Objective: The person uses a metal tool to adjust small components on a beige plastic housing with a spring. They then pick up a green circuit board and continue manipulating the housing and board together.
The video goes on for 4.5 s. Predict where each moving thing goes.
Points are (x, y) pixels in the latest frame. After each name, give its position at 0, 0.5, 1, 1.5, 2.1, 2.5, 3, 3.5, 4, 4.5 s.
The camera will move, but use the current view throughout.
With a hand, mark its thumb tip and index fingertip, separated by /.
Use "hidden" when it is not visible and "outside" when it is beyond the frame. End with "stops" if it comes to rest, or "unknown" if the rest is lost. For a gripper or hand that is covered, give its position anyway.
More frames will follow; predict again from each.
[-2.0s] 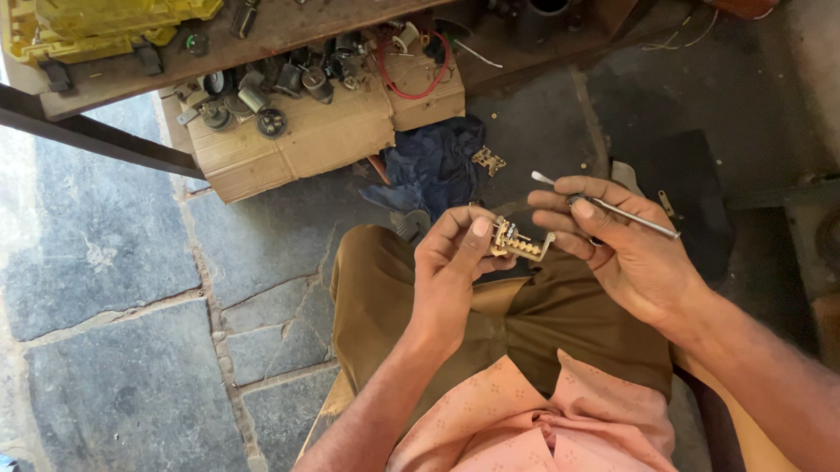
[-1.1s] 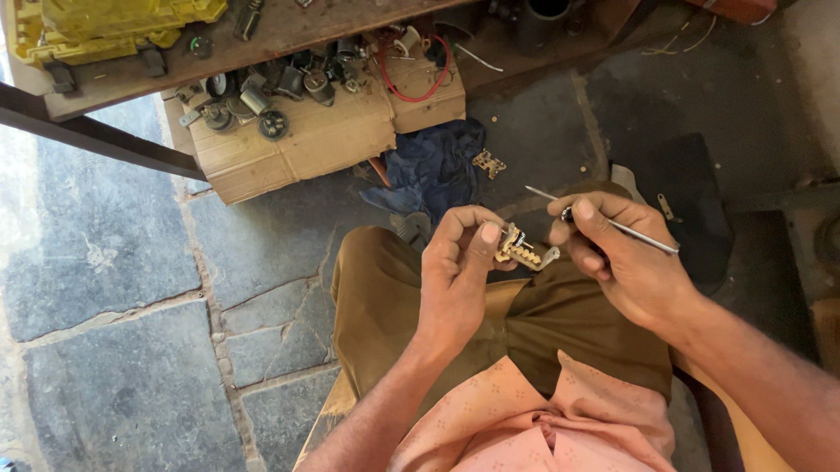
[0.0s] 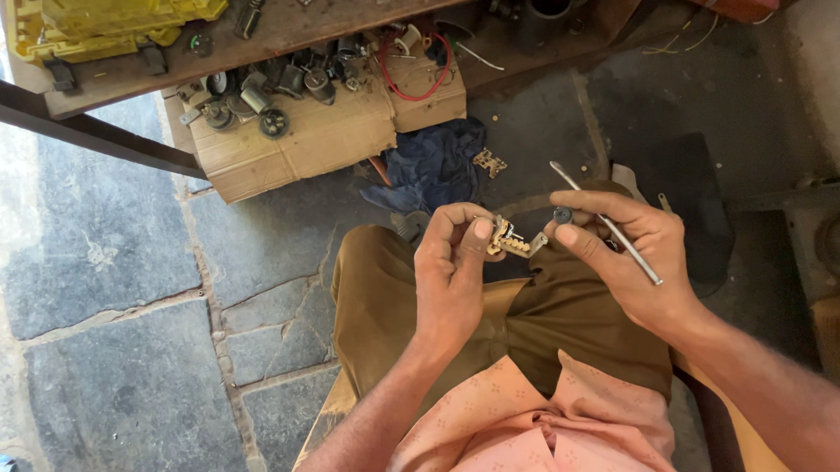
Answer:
thin metal flat-tipped tool: (606, 222) (593, 234) (587, 244) (590, 243) (591, 247) (590, 242) (586, 248) (590, 245) (586, 240) (602, 203)
beige plastic counter housing: (514, 240) (518, 244) (528, 245) (529, 246) (530, 249) (528, 245) (527, 246) (529, 247) (527, 245) (521, 232)
small black number wheel: (562, 215) (544, 242) (540, 247) (544, 246) (543, 250) (540, 242) (535, 245) (535, 247) (534, 245) (516, 223)
left hand: (483, 220)/(490, 223) (493, 227)/(498, 229) (508, 240)/(514, 235) (510, 239)/(515, 234) (515, 236)/(520, 233) (508, 236)/(515, 232) (509, 237)/(510, 228) (518, 244)/(516, 232) (514, 242)/(510, 223) (493, 222)/(486, 205)
right hand: (563, 235)/(559, 204) (541, 261)/(543, 232) (538, 266)/(544, 234) (538, 265)/(544, 232) (537, 266)/(542, 233) (542, 259)/(545, 230) (546, 255)/(536, 233) (540, 259)/(535, 241) (544, 261)/(536, 241) (591, 228)/(571, 191)

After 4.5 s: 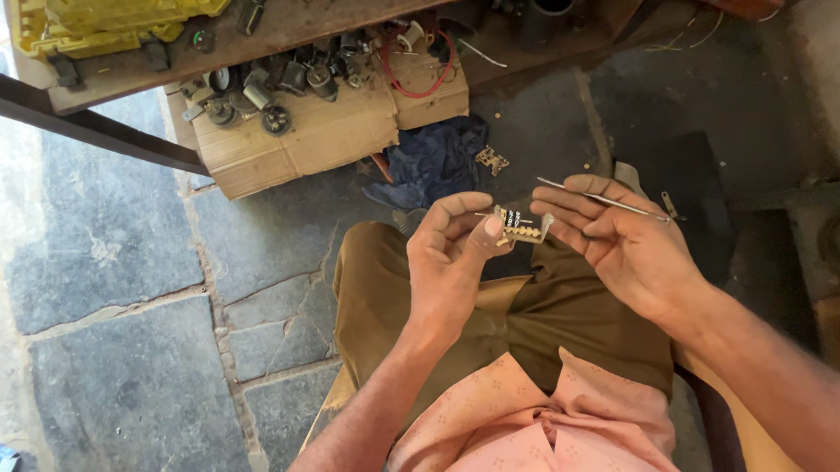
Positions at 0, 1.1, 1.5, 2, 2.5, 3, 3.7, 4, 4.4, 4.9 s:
thin metal flat-tipped tool: (604, 199) (615, 215) (619, 185) (638, 189) (633, 199) (630, 199) (623, 203) stops
beige plastic counter housing: (522, 228) (526, 231) (525, 228) (535, 229) (538, 235) (541, 236) (532, 240) stops
small black number wheel: hidden (567, 207) (575, 203) (550, 230) (549, 237) (550, 238) (545, 241) stops
left hand: (494, 218)/(487, 201) (497, 222)/(490, 204) (500, 223)/(491, 203) (519, 239)/(506, 216) (525, 245)/(514, 221) (524, 244)/(519, 223) (508, 228)/(516, 224) (508, 232)/(519, 226) (507, 232)/(519, 231) (493, 225)/(518, 232)
right hand: (592, 224)/(573, 187) (581, 214)/(568, 188) (584, 212)/(575, 188) (555, 238)/(566, 215) (548, 248)/(558, 222) (547, 251)/(559, 226) (541, 256)/(556, 228) (541, 257)/(555, 230) stops

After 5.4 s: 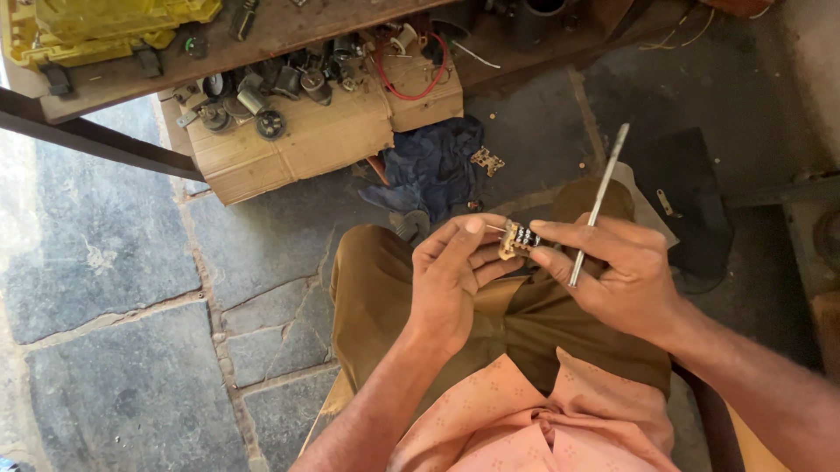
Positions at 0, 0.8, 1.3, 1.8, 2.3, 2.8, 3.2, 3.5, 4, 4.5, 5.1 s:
thin metal flat-tipped tool: (597, 206) (570, 216) (576, 222) (573, 222) (571, 218) (573, 215) (574, 215) (573, 215) (572, 215) (583, 198) (588, 195)
beige plastic counter housing: (520, 240) (517, 240) (529, 230) (527, 238) (522, 244) (525, 243) (517, 237) (513, 235) (514, 239) (504, 226) (518, 235)
left hand: (475, 222)/(501, 225) (474, 221)/(482, 211) (527, 255)/(495, 185) (517, 248)/(501, 181) (514, 246)/(505, 189) (513, 247)/(518, 207) (503, 233)/(509, 208) (494, 231)/(505, 211) (501, 233)/(507, 208) (503, 236)/(490, 195) (518, 251)/(492, 224)
right hand: (539, 256)/(542, 224) (538, 255)/(525, 230) (553, 241)/(536, 234) (547, 249)/(534, 242) (546, 249)/(532, 241) (546, 244)/(533, 237) (554, 236)/(535, 230) (554, 236)/(533, 232) (555, 234)/(532, 233) (544, 256)/(534, 208) (539, 260)/(539, 221)

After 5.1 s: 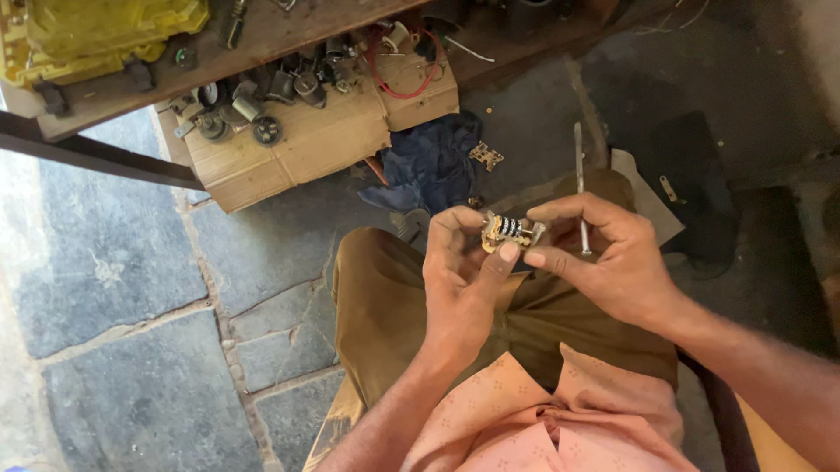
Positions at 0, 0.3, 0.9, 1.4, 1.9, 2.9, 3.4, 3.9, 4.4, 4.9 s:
thin metal flat-tipped tool: (581, 189) (589, 184) (603, 185) (592, 200) (588, 191) (550, 185) (551, 204) (553, 226) (544, 239) (554, 244)
beige plastic counter housing: (512, 233) (521, 233) (530, 233) (539, 240) (538, 233) (489, 215) (497, 220) (524, 232) stops
left hand: (511, 250)/(485, 224) (494, 243)/(489, 232) (500, 243)/(515, 212) (525, 256)/(535, 230) (526, 251)/(533, 227) (482, 230)/(474, 198) (486, 236)/(484, 206) (513, 250)/(504, 207) (514, 249)/(510, 215) (516, 254)/(510, 219)
right hand: (535, 258)/(534, 218) (543, 246)/(539, 217) (562, 236)/(559, 203) (565, 229)/(554, 214) (562, 214)/(551, 208) (561, 243)/(542, 205) (586, 238)/(578, 240) (536, 245)/(532, 213) (539, 252)/(538, 224) (536, 253)/(544, 229)

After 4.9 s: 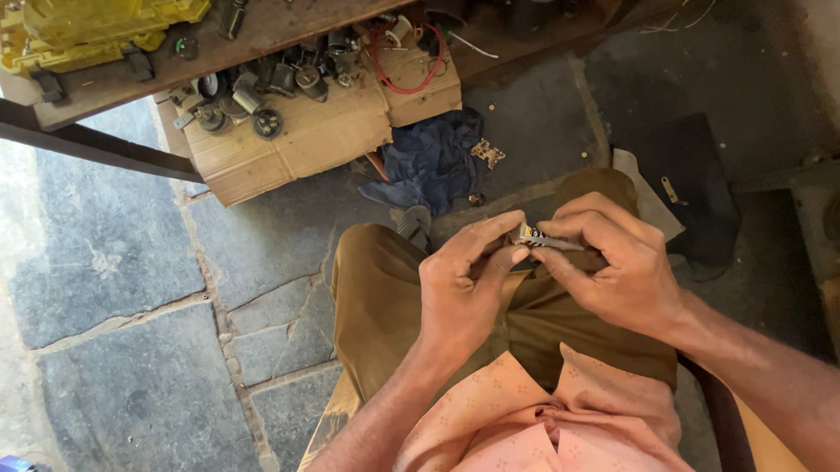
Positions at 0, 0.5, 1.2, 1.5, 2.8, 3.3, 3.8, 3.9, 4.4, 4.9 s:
thin metal flat-tipped tool: (558, 243) (555, 229) hidden hidden hidden hidden hidden (684, 413) (502, 107) (485, 153)
beige plastic counter housing: (530, 236) (529, 230) (500, 217) (505, 227) (473, 214) (474, 214) (446, 206) (434, 199) (422, 155) hidden
left hand: (519, 252)/(514, 216) (521, 250)/(517, 210) (490, 230)/(480, 198) (497, 236)/(487, 206) (463, 220)/(452, 195) (463, 219)/(454, 195) (436, 209)/(428, 189) (424, 205)/(415, 186) (424, 153)/(425, 138) (426, 165)/(425, 148)
right hand: (540, 251)/(548, 227) (541, 249)/(537, 221) (655, 244)/(596, 258) outside/(682, 466) (713, 383)/(731, 399) (663, 392)/(694, 405) (644, 434)/(671, 414) (619, 384)/(649, 369) (494, 113)/(515, 132) (494, 173)/(490, 156)

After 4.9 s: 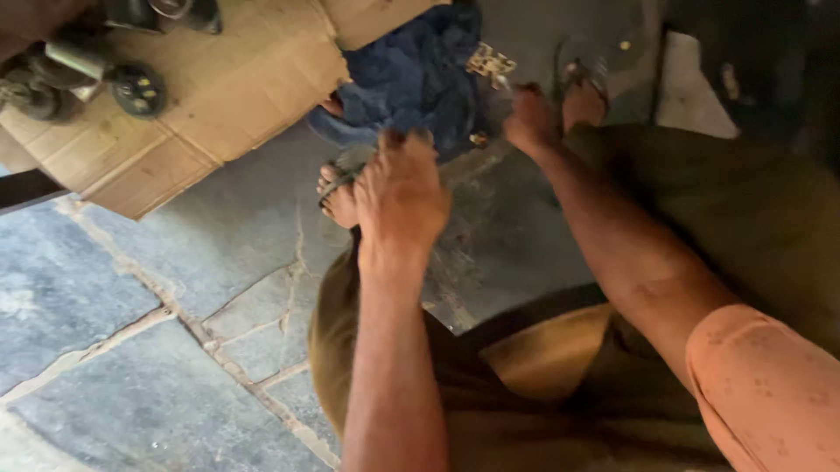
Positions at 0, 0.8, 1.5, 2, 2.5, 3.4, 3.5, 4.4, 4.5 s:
thin metal flat-tipped tool: (507, 87) (520, 80) (474, 103) (508, 100) (535, 98) (518, 136) (519, 132) (602, 353) (604, 373)
beige plastic counter housing: hidden hidden (450, 147) (446, 117) (479, 135) (487, 155) (484, 161) (423, 305) (420, 349)
green circuit board with beige back: (490, 63) (509, 61) (446, 86) (408, 100) (452, 104) (451, 145) (446, 160) (480, 377) (483, 434)
small round brass component: (479, 138) (479, 138) (479, 138) (479, 138) (479, 138) (502, 146) (503, 144) (571, 258) (570, 266)
left hand: (430, 170)/(424, 144) (455, 206)/(459, 173) (455, 151)/(451, 112) (451, 121)/(423, 79) (488, 139)/(461, 97) (494, 165)/(465, 107) (489, 169)/(466, 112) (419, 323)/(406, 266) (402, 374)/(390, 297)
right hand: (522, 114)/(514, 89) (518, 98)/(527, 77) (487, 78)/(471, 86) (464, 62)/(460, 94) (522, 102)/(536, 87) (492, 144)/(516, 123) (492, 139)/(516, 124) (637, 299)/(600, 312) (624, 318)/(600, 325)

